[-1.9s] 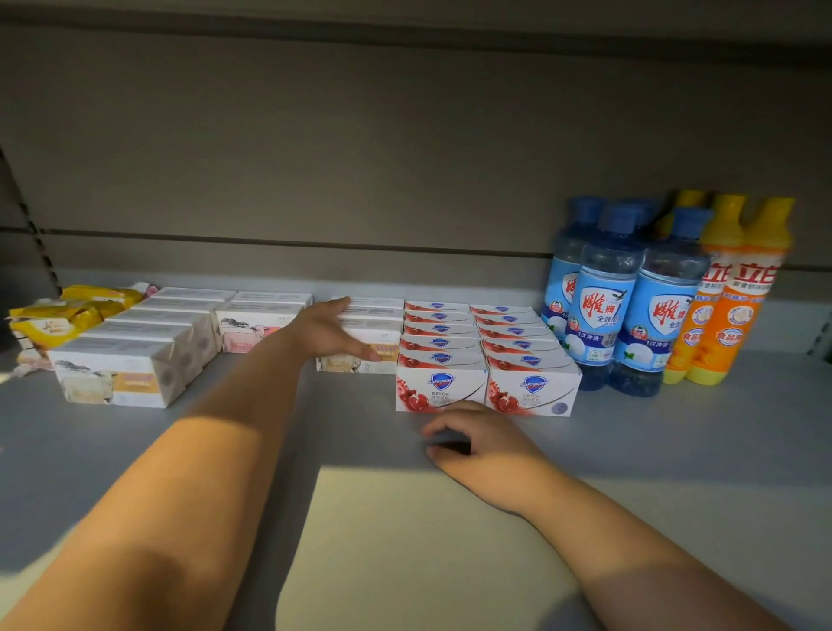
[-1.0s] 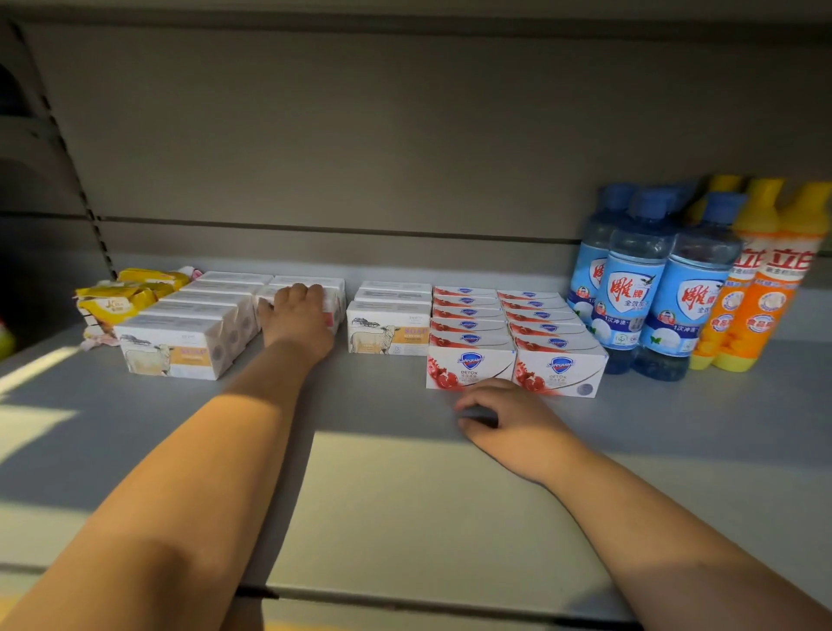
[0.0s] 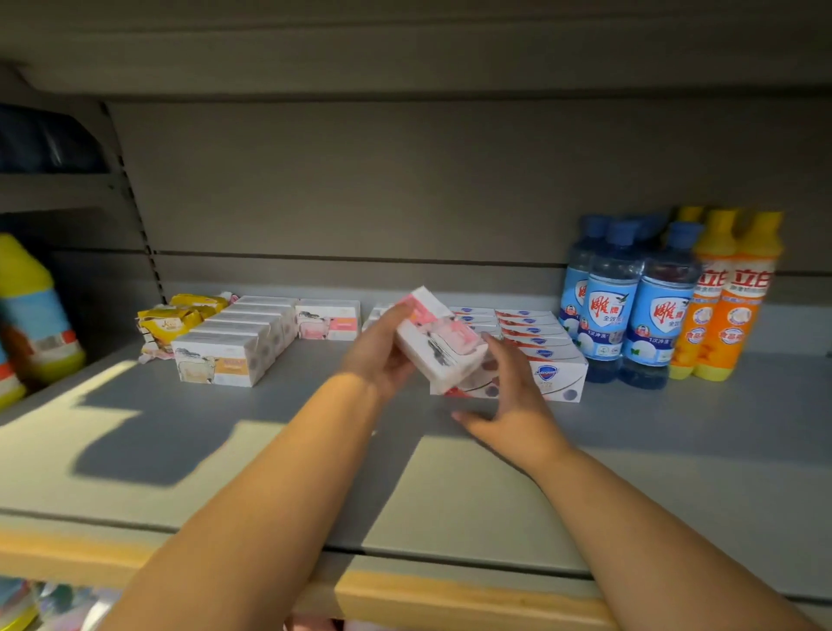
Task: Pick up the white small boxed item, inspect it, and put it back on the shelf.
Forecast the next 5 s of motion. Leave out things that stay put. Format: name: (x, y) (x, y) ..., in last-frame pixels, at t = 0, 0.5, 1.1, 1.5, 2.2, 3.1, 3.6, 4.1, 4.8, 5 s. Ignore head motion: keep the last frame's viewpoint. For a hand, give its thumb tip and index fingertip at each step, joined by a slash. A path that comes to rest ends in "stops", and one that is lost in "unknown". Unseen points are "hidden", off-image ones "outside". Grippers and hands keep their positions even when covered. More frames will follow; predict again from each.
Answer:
white and pink soap box: (439, 341) (481, 357) (487, 360) (471, 351) (474, 343) (528, 380) (476, 402) (470, 343) (479, 353) (475, 356)
left hand: (417, 304)/(422, 313) (441, 320)/(450, 338) (495, 380)/(475, 304) (414, 306)/(452, 325) (467, 339)/(450, 324) (477, 327)/(486, 330) (448, 341)/(470, 358) (459, 349)/(440, 298) (463, 331)/(470, 333) (460, 360)/(482, 397)
right hand: (452, 411)/(479, 332) (463, 376)/(491, 340) (514, 343)/(481, 367) (469, 372)/(490, 319) (499, 332)/(487, 348) (542, 315)/(489, 342) (474, 361)/(452, 374) (490, 360)/(497, 331) (489, 370)/(506, 329) (461, 383)/(499, 309)

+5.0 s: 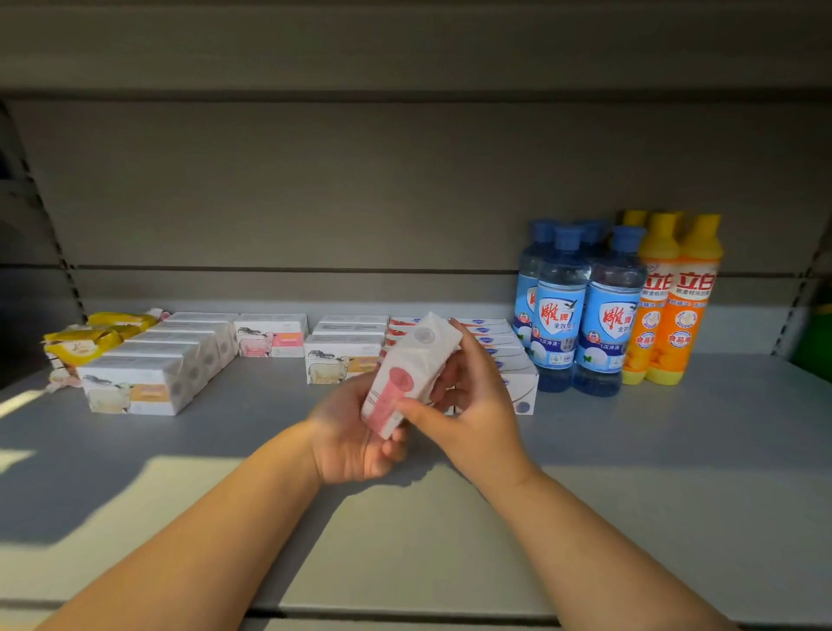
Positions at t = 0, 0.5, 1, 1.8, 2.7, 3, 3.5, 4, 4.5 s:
white and pink soap box: (411, 373) (416, 375) (340, 418) (332, 376) stops
white and pink soap box: (270, 336) (270, 336) (270, 336) (270, 336) (270, 336) (270, 336) (270, 335) (272, 341) (211, 329)
left hand: (399, 378)/(421, 418) (393, 351)/(407, 399) (333, 411)/(325, 382) (345, 386)/(294, 340) (281, 343)/(290, 351) (283, 361)/(289, 359) (289, 350)/(275, 307) (264, 352)/(268, 332) (234, 315)/(209, 338)
right hand: (391, 406)/(435, 321) (401, 411)/(430, 347) (390, 464)/(388, 389) (401, 450)/(390, 417) (405, 434)/(398, 418) (386, 440)/(376, 424) (386, 435)/(377, 421) (388, 438)/(381, 424) (394, 432)/(388, 426)

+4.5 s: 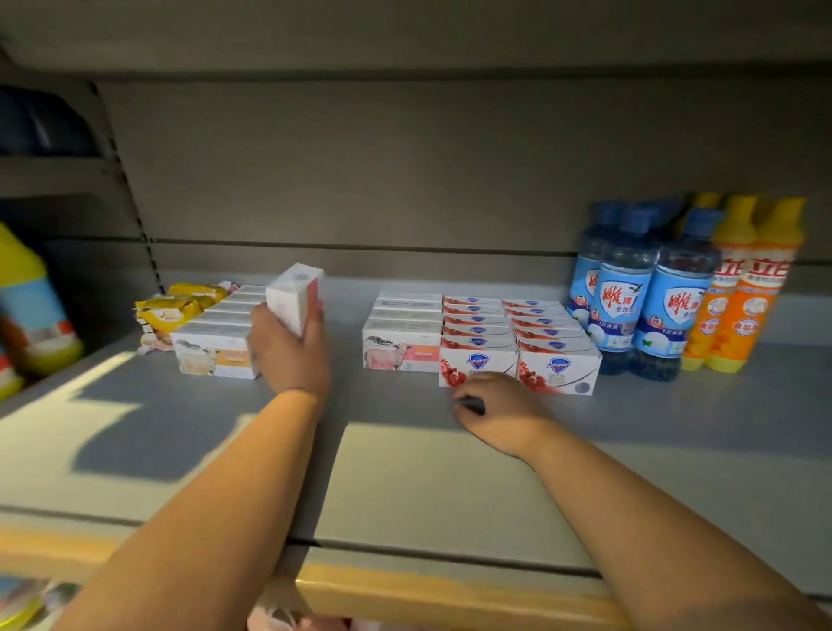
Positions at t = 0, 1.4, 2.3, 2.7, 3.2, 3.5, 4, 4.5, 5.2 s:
white and pink soap box: (295, 301) (466, 367) (487, 366) (482, 361) (501, 363) (482, 357) (475, 374) (459, 368) (462, 354)
left hand: (314, 288)/(288, 309) (454, 350)/(467, 333) (478, 387)/(457, 349) (451, 335)/(444, 350) (498, 375)/(456, 318) (480, 364)/(456, 336) (445, 354)/(483, 377) (465, 360)/(434, 333) (463, 338)/(455, 324)
right hand: (456, 404)/(449, 399) (484, 388)/(484, 342) (533, 323)/(480, 372) (479, 374)/(533, 299) (493, 366)/(514, 335) (495, 347)/(485, 344) (469, 398)/(495, 317) (460, 412)/(467, 355) (471, 389)/(480, 358)

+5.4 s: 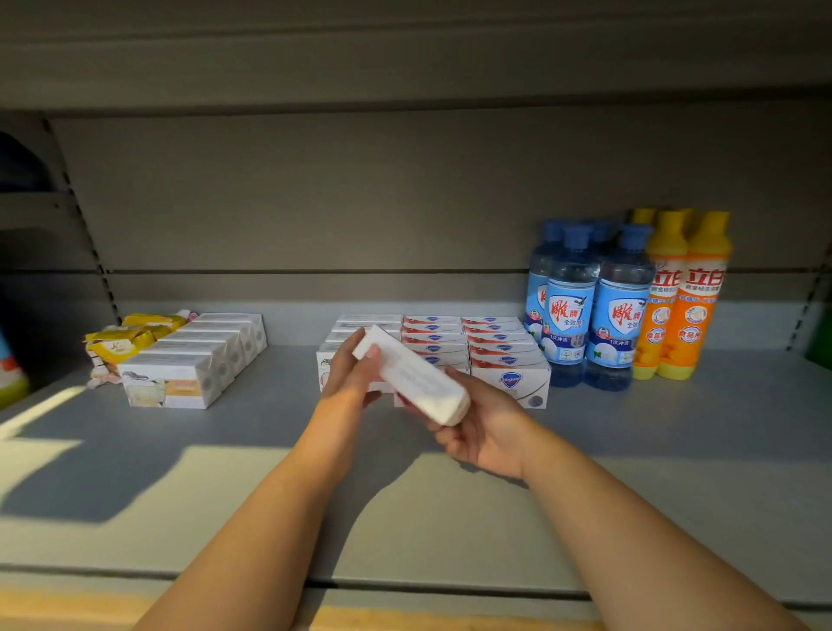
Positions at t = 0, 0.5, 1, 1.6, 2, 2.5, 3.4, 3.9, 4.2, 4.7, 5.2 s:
white and pink soap box: (411, 377) (396, 386) (419, 404) (406, 400) (388, 386) (323, 390) (354, 380) (358, 387) stops
white and orange soap box: (164, 381) (164, 381) (164, 381) (164, 381) (164, 381) (164, 381) (164, 381) (164, 381) (164, 381) (164, 382) (247, 353)
left hand: (375, 348)/(385, 327) (346, 365)/(390, 391) (373, 344)/(415, 378) (405, 409)/(401, 371) (370, 420)/(377, 375) (295, 401)/(300, 380) (363, 391)/(343, 341) (335, 360)/(311, 334) (240, 370)/(190, 335) (200, 394)/(197, 352) (271, 359)/(245, 344)
right hand: (435, 369)/(409, 400) (396, 425)/(407, 379) (406, 426)/(413, 352) (417, 408)/(432, 374) (401, 415)/(415, 371) (396, 446)/(386, 403) (389, 454)/(384, 416) (382, 448)/(377, 420) (344, 439)/(338, 419) stops

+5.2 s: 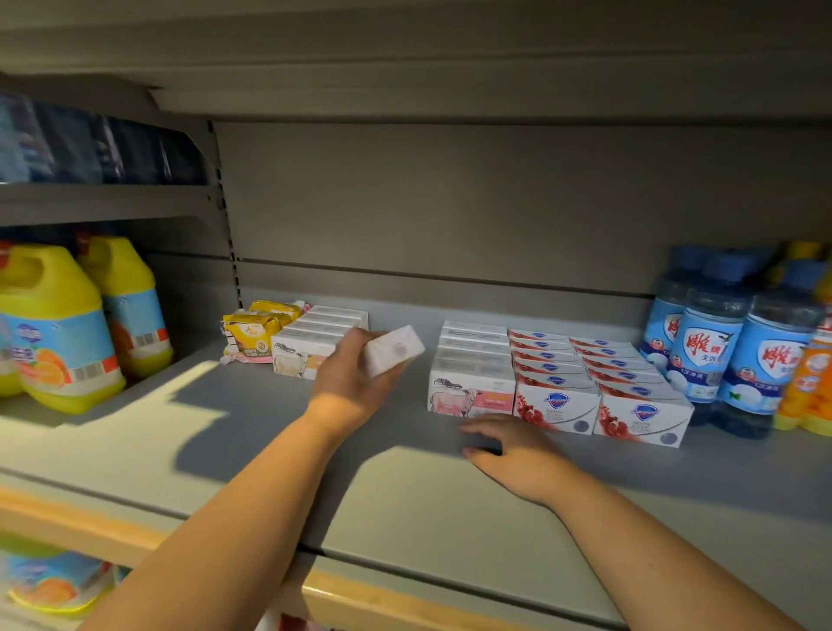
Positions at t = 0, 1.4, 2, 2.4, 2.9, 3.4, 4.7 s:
white and orange soap box: (386, 353) (535, 372) (540, 368) (545, 369) (515, 372) (529, 365) (520, 378)
left hand: (402, 360)/(382, 343) (531, 387)/(505, 349) (529, 351)/(500, 335) (536, 392)/(526, 335) (505, 359)/(535, 388) (506, 339)/(516, 358) (486, 317)/(507, 318)
right hand: (462, 447)/(454, 421) (580, 336)/(539, 355) (530, 375)/(566, 327) (563, 356)/(531, 359) (493, 410)/(542, 351) (501, 403)/(579, 334) (528, 373)/(494, 412)

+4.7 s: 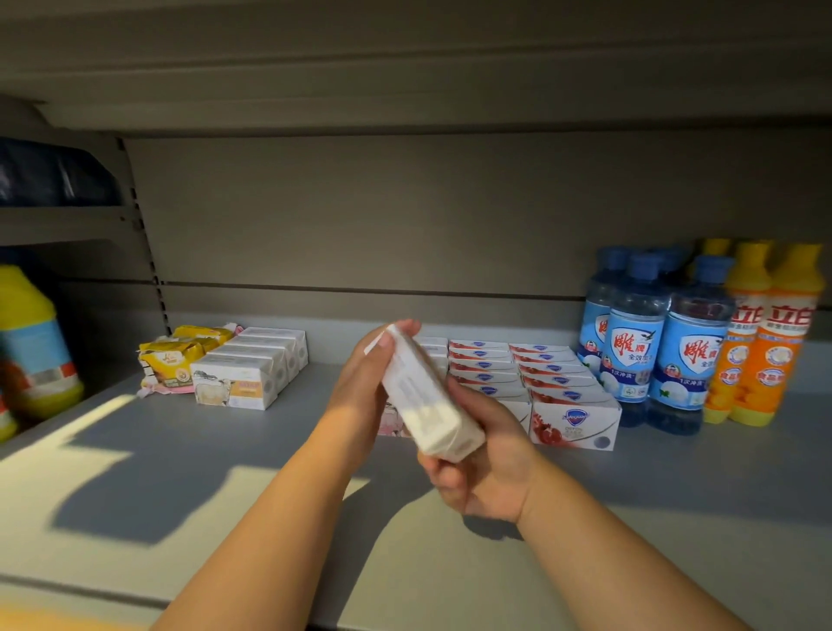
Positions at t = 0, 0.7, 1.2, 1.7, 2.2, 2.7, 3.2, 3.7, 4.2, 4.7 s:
white and orange soap box: (425, 394) (416, 403) (428, 389) (433, 366) (426, 383) (299, 356) (325, 389) (342, 360) (349, 351) (347, 352)
left hand: (395, 331)/(420, 330) (364, 349)/(376, 378) (401, 366)/(425, 406) (409, 401)/(401, 349) (421, 402)/(410, 358) (282, 345)/(284, 368) (328, 388)/(309, 377) (339, 370)/(309, 343) (345, 362)/(332, 348) (332, 364)/(331, 350)
right hand: (431, 388)/(400, 433) (442, 372)/(417, 397) (406, 426)/(433, 365) (422, 408)/(444, 358) (428, 408)/(441, 385) (390, 487)/(388, 450) (391, 478)/(386, 450) (397, 474)/(392, 448) (402, 465)/(398, 448) (407, 465)/(399, 455)

